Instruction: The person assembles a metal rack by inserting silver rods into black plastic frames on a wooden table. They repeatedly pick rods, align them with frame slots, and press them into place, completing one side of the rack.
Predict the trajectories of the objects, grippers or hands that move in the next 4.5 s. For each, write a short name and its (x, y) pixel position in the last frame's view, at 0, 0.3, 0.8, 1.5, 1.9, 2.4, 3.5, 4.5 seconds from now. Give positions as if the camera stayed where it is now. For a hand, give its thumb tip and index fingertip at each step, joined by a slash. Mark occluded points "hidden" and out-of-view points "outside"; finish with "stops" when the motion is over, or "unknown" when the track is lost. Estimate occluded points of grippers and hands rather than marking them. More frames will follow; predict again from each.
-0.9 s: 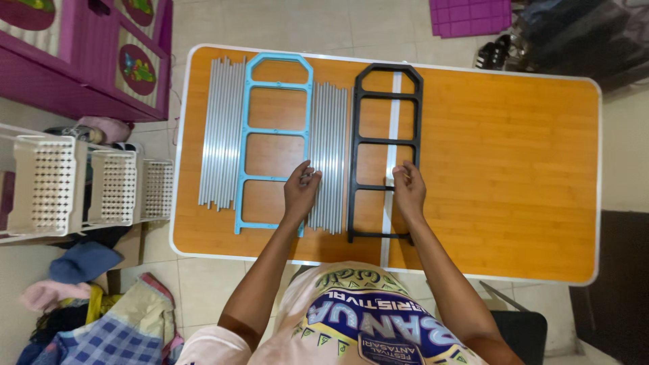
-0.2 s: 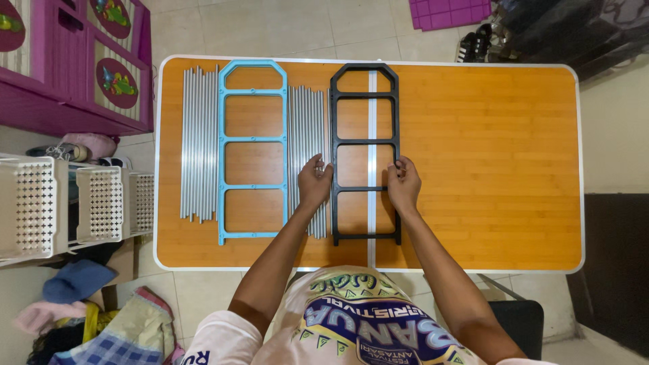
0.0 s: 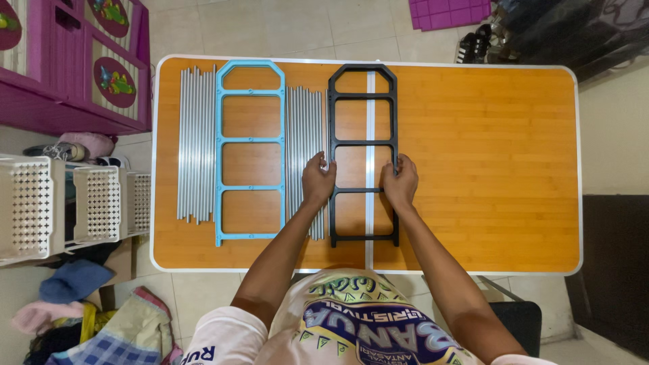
black plastic rack frame: (364, 151) (361, 152) (361, 150) (361, 151) (362, 150) (368, 155) (471, 183) (510, 187)
left hand: (334, 163)/(321, 153) (336, 164)/(324, 154) (333, 165)/(325, 156) (333, 165)/(326, 157) (334, 163)/(326, 154) (340, 163)/(335, 155) (423, 185)/(417, 175) (466, 189)/(455, 176)
right hand: (389, 163)/(399, 157) (387, 162)/(399, 153) (386, 164)/(396, 157) (390, 165)/(395, 159) (392, 164)/(397, 156) (400, 170)/(403, 158) (495, 199)/(500, 189) (529, 200)/(535, 191)

